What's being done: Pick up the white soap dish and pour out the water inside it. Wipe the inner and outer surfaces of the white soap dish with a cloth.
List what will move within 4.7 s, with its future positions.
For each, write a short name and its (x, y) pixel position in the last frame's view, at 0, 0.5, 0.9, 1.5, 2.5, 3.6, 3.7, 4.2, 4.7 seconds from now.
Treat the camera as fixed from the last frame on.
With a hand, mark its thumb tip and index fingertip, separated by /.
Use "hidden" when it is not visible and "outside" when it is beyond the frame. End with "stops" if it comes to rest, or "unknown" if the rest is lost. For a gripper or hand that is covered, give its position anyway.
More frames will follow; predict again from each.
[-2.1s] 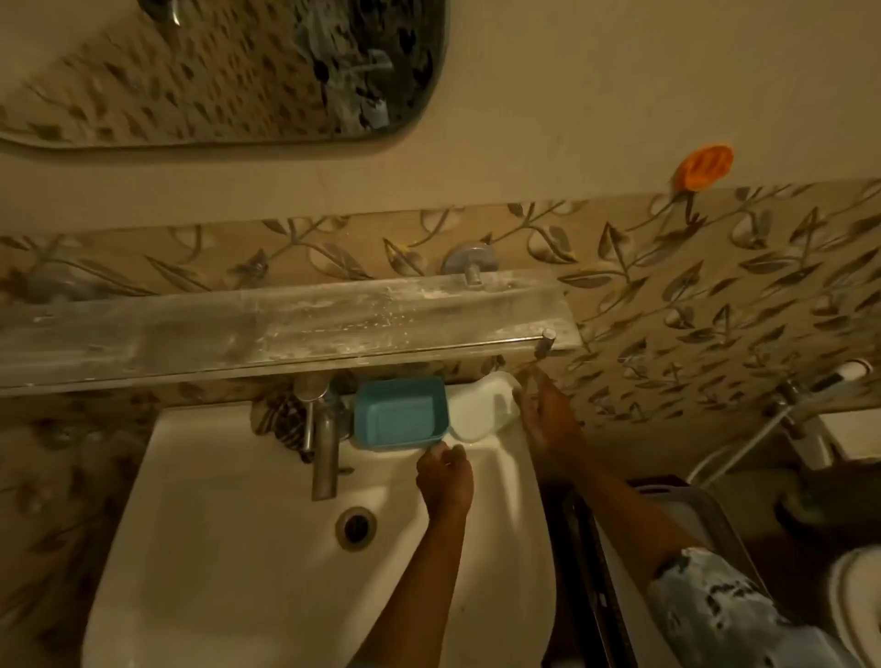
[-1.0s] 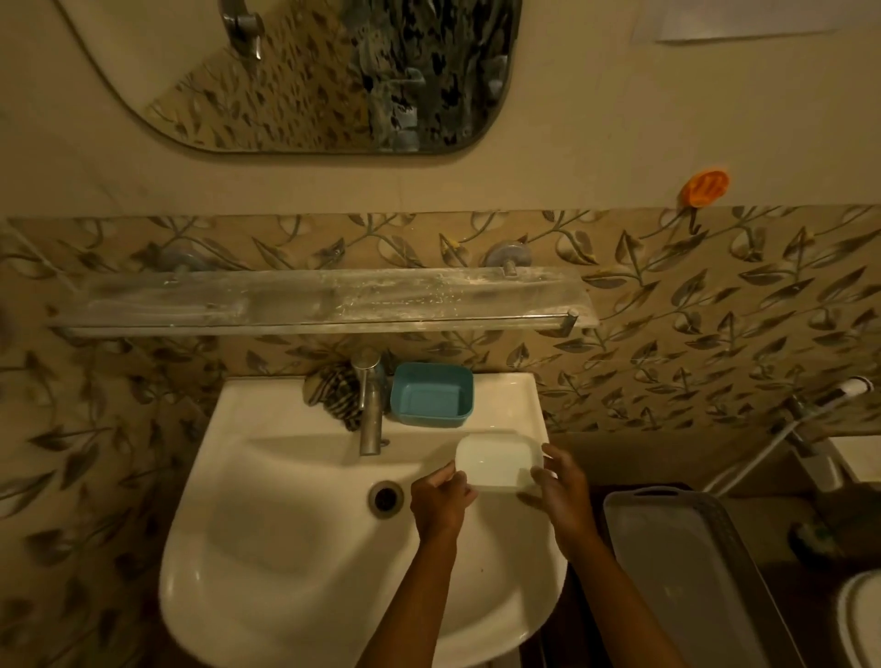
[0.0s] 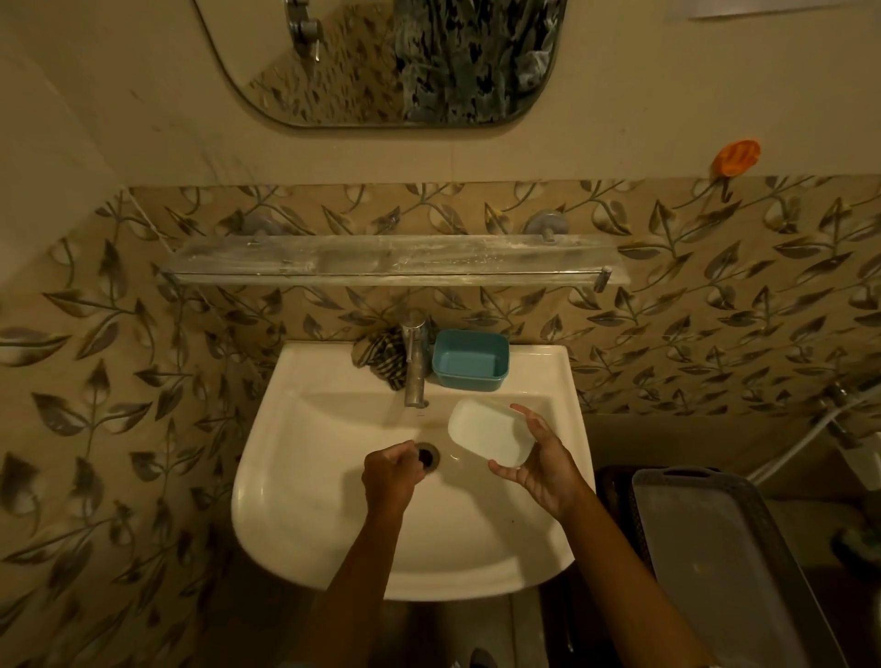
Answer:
white soap dish: (490, 431) (490, 402) (492, 379) (481, 350) (475, 413) (492, 437) (490, 441) (498, 432) (463, 451)
checkered cloth: (381, 354) (381, 354) (381, 354) (381, 354) (381, 354) (384, 346) (385, 346) (387, 356) (397, 449)
left hand: (421, 452)/(431, 452) (372, 492)/(369, 483) (374, 496)/(376, 490) (377, 496)/(380, 489) (380, 488)/(384, 481) (401, 372)/(394, 358) (399, 364)/(394, 357) (401, 348)/(394, 356) (387, 414)/(394, 409)
right hand: (523, 416)/(507, 411) (512, 390)/(502, 376) (514, 367)/(501, 349) (507, 353)/(492, 324) (481, 439)/(475, 411) (516, 426)/(496, 426) (500, 447)/(505, 430) (519, 431)/(488, 418) (479, 422)/(448, 428)

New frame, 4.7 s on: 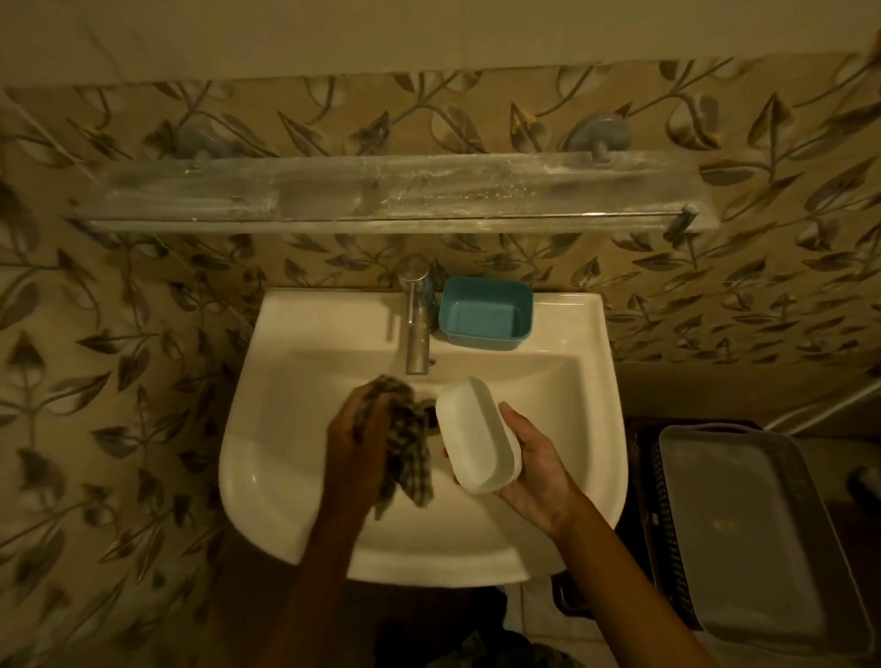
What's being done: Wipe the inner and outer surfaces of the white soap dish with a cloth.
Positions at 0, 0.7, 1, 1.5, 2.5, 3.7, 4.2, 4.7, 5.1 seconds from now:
white soap dish: (478, 435) (493, 494) (497, 478) (495, 442) (513, 441) (515, 462) (510, 471) (510, 474) (512, 460)
checkered cloth: (398, 438) (459, 478) (466, 457) (498, 495) (535, 515) (523, 506) (502, 465) (516, 460) (495, 463)
left hand: (385, 396)/(394, 388) (478, 471)/(488, 453) (465, 458)/(482, 423) (495, 487)/(501, 483) (530, 491)/(539, 501) (512, 463)/(519, 445) (486, 418)/(467, 414) (500, 420)/(486, 418) (488, 417)/(464, 413)
right hand: (498, 403)/(460, 406) (498, 449)/(458, 456) (505, 438)/(479, 427) (512, 418)/(499, 385) (533, 410)/(514, 384) (527, 431)/(491, 434) (517, 437)/(501, 413) (523, 430)/(493, 421) (524, 428)/(504, 400)

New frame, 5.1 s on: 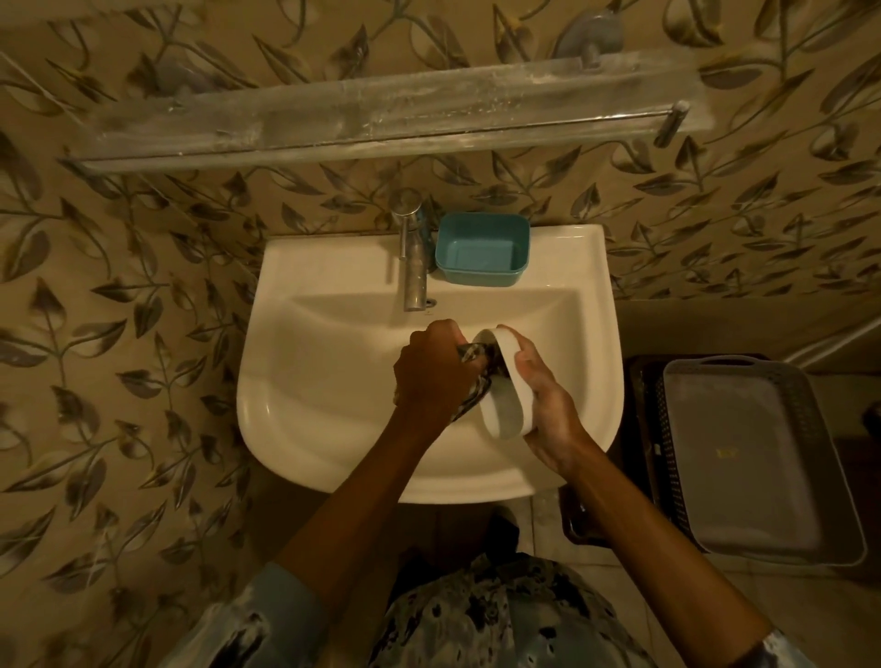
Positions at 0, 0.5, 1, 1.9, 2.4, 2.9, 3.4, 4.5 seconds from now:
white soap dish: (504, 384) (504, 384) (497, 369) (485, 387) (491, 380) (492, 383) (492, 390) (477, 393)
checkered cloth: (475, 372) (491, 362) (500, 407) (455, 335) (460, 346) (463, 359) (445, 379) (432, 390)
left hand: (481, 346)/(459, 344) (493, 355)/(486, 338) (503, 404)/(504, 388) (453, 339)/(440, 296) (458, 360)/(456, 314) (459, 380)/(457, 334) (472, 386)/(439, 352) (428, 404)/(423, 361)
right hand: (513, 352)/(496, 329) (512, 346)/(475, 346) (515, 338)/(487, 333) (471, 343)/(466, 330) (486, 343)/(480, 326) (492, 347)/(486, 332) (500, 355)/(504, 356) (498, 345)/(492, 354)

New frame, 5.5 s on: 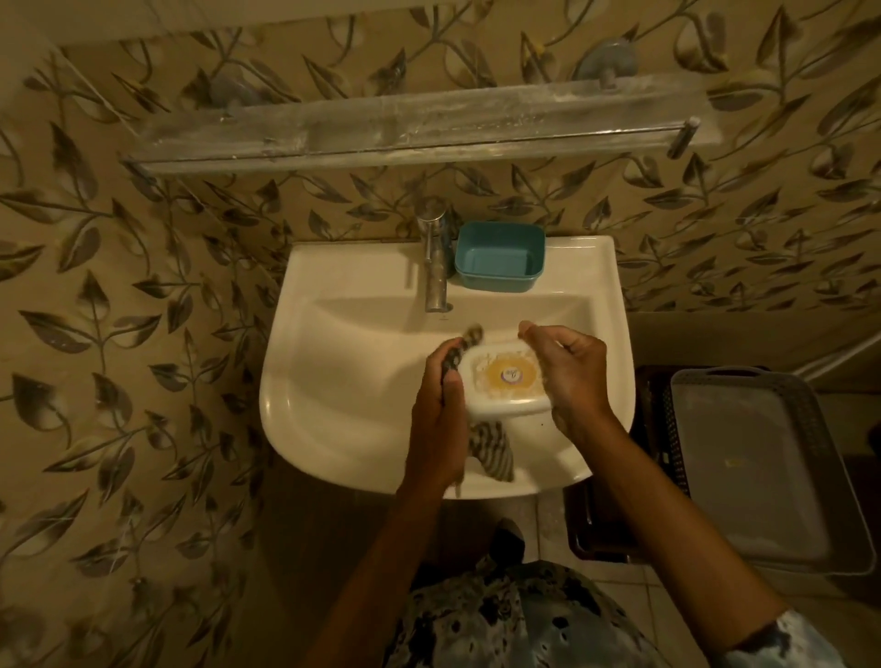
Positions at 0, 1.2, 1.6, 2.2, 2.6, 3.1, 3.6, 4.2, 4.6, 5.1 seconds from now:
white soap dish: (507, 379) (507, 403) (522, 366) (521, 376) (527, 418) (524, 439) (502, 391) (516, 382) (528, 364) (510, 389)
checkered cloth: (475, 420) (464, 324) (485, 350) (493, 363) (501, 366) (497, 378) (456, 349) (498, 347) (486, 376) (482, 344)
left hand: (456, 371)/(464, 341) (453, 339)/(454, 302) (520, 386)/(499, 329) (529, 402)/(505, 346) (488, 332)/(524, 351) (484, 376)/(512, 366) (463, 340)/(461, 312) (520, 373)/(541, 340) (492, 399)/(502, 361) (486, 333)/(499, 303)
right hand: (521, 325)/(516, 339) (506, 342)/(484, 352) (524, 332)/(511, 334) (530, 342)/(514, 346) (506, 376)/(493, 389) (500, 395)/(487, 409) (521, 358)/(488, 346) (520, 350)/(491, 343) (560, 330)/(502, 331) (517, 347)/(484, 341)

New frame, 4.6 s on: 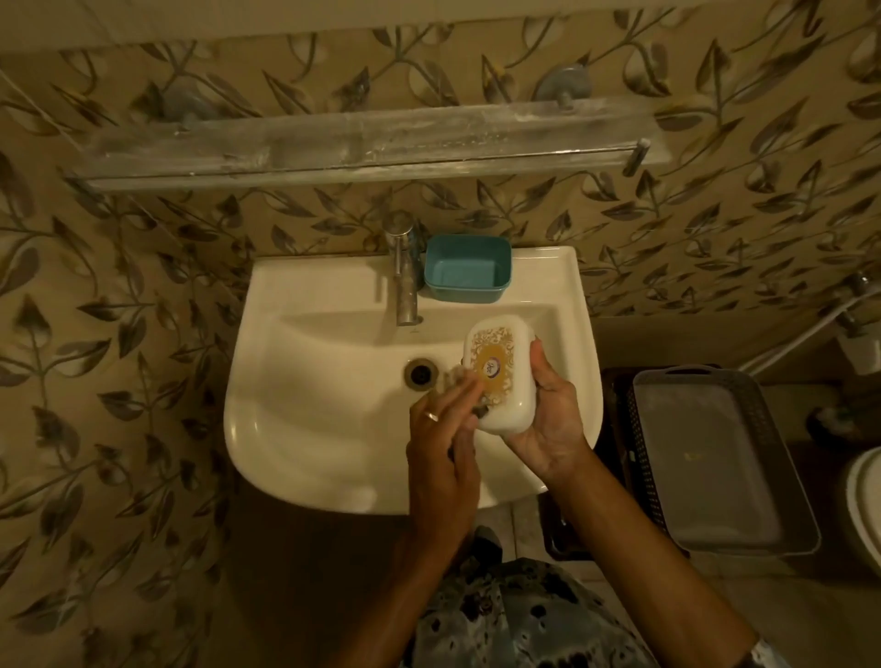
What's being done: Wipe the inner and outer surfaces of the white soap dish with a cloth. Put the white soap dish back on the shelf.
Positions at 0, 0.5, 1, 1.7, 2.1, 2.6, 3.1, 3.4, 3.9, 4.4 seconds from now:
white soap dish: (500, 373) (478, 400) (487, 400) (504, 386) (418, 339) (300, 139) (303, 120) (300, 132) stops
checkered cloth: (461, 390) (455, 357) (314, 316) (367, 266) (349, 264) stops
left hand: (468, 412)/(476, 374) (459, 346)/(471, 316) (324, 296)/(322, 279) (360, 263)/(373, 242) (399, 320)/(397, 269) (257, 150)/(238, 110) (270, 133)/(244, 95) (271, 150)/(244, 111) (266, 149)/(240, 101) (332, 304)/(324, 270)
right hand: (530, 341)/(474, 343) (489, 359)/(457, 354) (503, 361)/(473, 356) (518, 355)/(488, 352) (396, 347)/(412, 308) (355, 162)/(371, 105) (349, 141)/(368, 95) (346, 154)/(363, 113) (364, 132)/(370, 93) (478, 315)/(479, 277)

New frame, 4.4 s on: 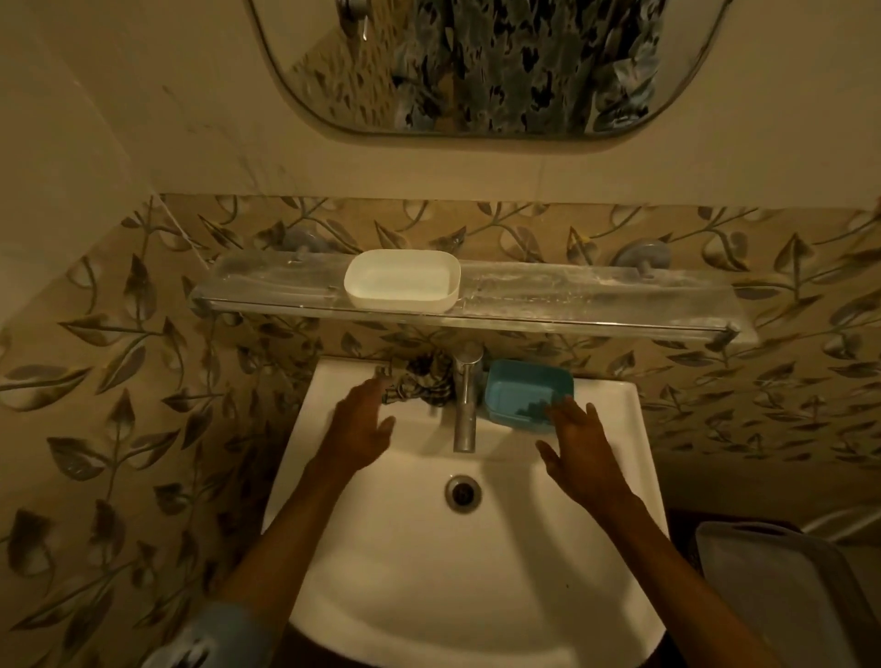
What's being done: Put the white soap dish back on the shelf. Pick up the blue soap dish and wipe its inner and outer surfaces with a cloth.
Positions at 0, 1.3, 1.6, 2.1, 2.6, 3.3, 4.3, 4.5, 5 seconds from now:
checkered cloth: (418, 380) (552, 434) (588, 532) (618, 572) (622, 543) (509, 520) (644, 570) (611, 535) (604, 508)
blue soap dish: (527, 395) (563, 507) (571, 478) (604, 508) (606, 551) (599, 552) (640, 575) (631, 574) (631, 573)
left hand: (393, 420)/(389, 383) (536, 442)/(538, 394) (566, 549)/(580, 504) (596, 578)/(616, 526) (587, 538)/(615, 481) (474, 468)/(478, 437) (626, 571)/(623, 492) (598, 529)/(582, 458) (594, 497)/(579, 449)
right hand: (538, 449)/(542, 409) (575, 483)/(554, 461) (604, 505)/(569, 476) (672, 502)/(604, 478) (665, 501)/(585, 489) (645, 535)/(623, 571) (701, 530)/(651, 585) (692, 524)/(651, 580) (688, 523)/(657, 580)

